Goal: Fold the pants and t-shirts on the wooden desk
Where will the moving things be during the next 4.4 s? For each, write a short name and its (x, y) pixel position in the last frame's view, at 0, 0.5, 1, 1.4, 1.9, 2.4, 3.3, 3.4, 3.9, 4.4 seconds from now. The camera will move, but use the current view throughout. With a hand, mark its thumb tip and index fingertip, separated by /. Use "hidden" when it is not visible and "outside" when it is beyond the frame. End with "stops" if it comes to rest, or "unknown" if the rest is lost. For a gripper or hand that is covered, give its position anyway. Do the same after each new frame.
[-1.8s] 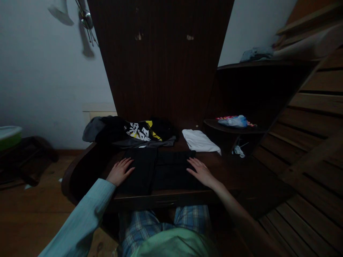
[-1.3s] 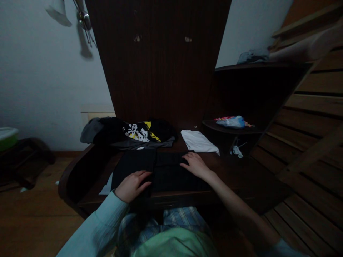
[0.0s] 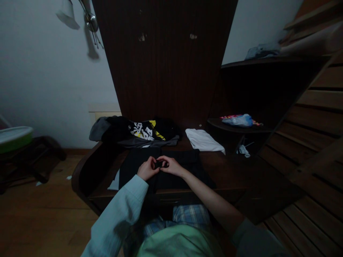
left hand: (158, 169)/(156, 164) (150, 162)/(148, 160) (148, 161)/(149, 164) (149, 161)/(152, 158) (156, 170)/(157, 162) (161, 180)/(160, 166) stops
right hand: (161, 170)/(156, 161) (161, 170)/(157, 161) (161, 171)/(156, 165) (159, 164)/(156, 164) (161, 166)/(160, 164) (164, 161)/(163, 160) (164, 149)/(159, 149) (164, 150)/(159, 149) (195, 148)/(194, 148) (192, 158)/(197, 163)

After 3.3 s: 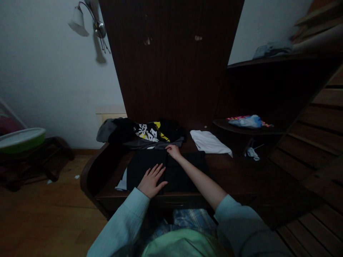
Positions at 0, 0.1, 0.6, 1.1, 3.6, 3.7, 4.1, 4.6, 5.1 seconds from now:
plain black t-shirt: (168, 170) (168, 170) (170, 170) (170, 169) (184, 178) (182, 175) (180, 173) (180, 174) (177, 171)
right hand: (169, 150)/(164, 150) (169, 151)/(164, 150) (200, 150)/(199, 150) (198, 160)/(203, 165) (201, 154)/(201, 153) (207, 161)/(208, 161) (205, 175)/(208, 179) (209, 184)/(213, 187) (205, 187)/(203, 174)

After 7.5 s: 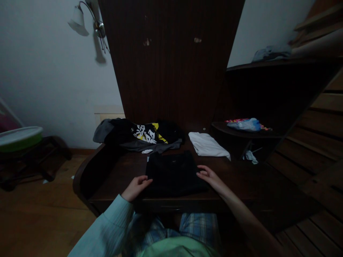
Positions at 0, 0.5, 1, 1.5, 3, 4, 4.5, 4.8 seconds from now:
plain black t-shirt: (174, 173) (172, 172) (171, 171) (171, 172) (172, 178) (206, 150) (209, 140) (209, 143)
left hand: (153, 180)/(150, 184) (150, 176)/(144, 181) (148, 179)/(147, 181) (148, 172)/(146, 177) (151, 178)/(151, 168) (188, 150)/(189, 140) (198, 146)/(199, 133) (206, 153)/(209, 149)
right hand: (198, 173)/(197, 167) (195, 173)/(196, 167) (194, 173)/(195, 167) (193, 168)/(195, 166) (189, 170)/(187, 163) (227, 144)/(221, 136) (227, 137)/(220, 130) (225, 141)/(218, 138)

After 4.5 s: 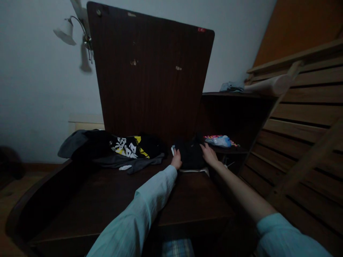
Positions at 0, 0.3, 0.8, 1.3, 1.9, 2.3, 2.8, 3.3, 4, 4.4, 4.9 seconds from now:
plain black t-shirt: (190, 155) (190, 158) (184, 157) stops
left hand: (180, 161)/(181, 148) (186, 169)/(190, 164) (180, 176)/(184, 169) (145, 172)/(149, 169) (139, 174)/(147, 170) (138, 174)/(146, 171) (138, 175)/(146, 169) (144, 169)/(148, 169) (135, 163)/(140, 164) (131, 168)/(136, 166) (131, 168)/(135, 166)
right hand: (205, 152)/(199, 145) (204, 156)/(198, 153) (181, 158)/(179, 156) (148, 176)/(145, 171) (152, 175)/(148, 175) (153, 175)/(148, 175) (150, 177)/(146, 176) (110, 218)/(104, 220) outside (149, 154)/(147, 149) (144, 154)/(147, 149)

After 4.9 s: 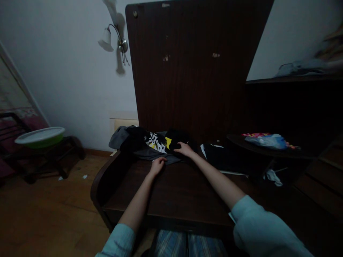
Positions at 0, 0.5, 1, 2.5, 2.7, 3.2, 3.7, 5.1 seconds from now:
black t-shirt with yellow and white print: (158, 142) (173, 151) (178, 155) (182, 207) (181, 199) (184, 193) (185, 194) (183, 196)
left hand: (163, 163)/(167, 161) (143, 151)/(147, 151) (153, 151)/(161, 150) (178, 175)/(181, 161) (167, 165)/(171, 157) (154, 154)/(156, 154) (156, 161)/(153, 150) (170, 168)/(169, 167)
right hand: (174, 151)/(176, 146) (206, 158)/(203, 153) (203, 162)/(203, 155) (191, 177)/(188, 172) (203, 164)/(201, 165) (223, 156)/(219, 155) (235, 159)/(221, 152) (199, 168)/(201, 169)

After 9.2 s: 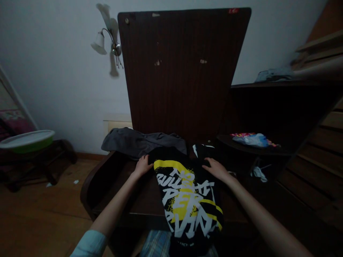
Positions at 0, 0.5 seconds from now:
left hand: (152, 163)/(148, 156) (143, 176)/(146, 177)
right hand: (203, 166)/(203, 161) (217, 174)/(213, 173)

